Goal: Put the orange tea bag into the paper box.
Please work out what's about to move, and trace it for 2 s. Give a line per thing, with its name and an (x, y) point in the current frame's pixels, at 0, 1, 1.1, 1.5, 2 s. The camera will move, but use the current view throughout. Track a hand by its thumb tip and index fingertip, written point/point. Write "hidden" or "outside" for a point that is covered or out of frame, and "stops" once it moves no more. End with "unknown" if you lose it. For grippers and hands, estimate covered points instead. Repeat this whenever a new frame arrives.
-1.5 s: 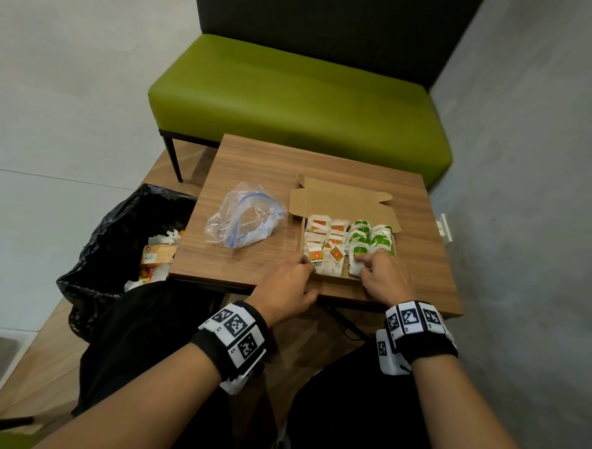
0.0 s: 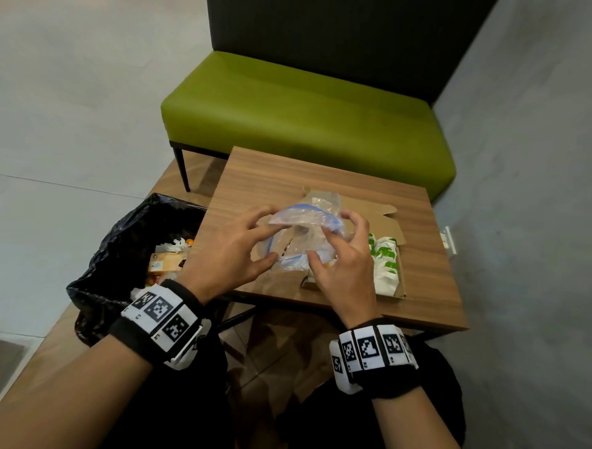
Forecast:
clear plastic zip bag with blue seal: (303, 231) (305, 235) (297, 228) (180, 221) (166, 229)
left hand: (280, 259)/(291, 226) (303, 237)/(314, 206) (284, 229)/(308, 202) (166, 230)/(169, 224) (139, 281)/(153, 255)
right hand: (310, 252)/(317, 226) (295, 237)/(299, 224) (309, 229)/(325, 203) (343, 241)/(351, 221) (357, 257)/(363, 234)

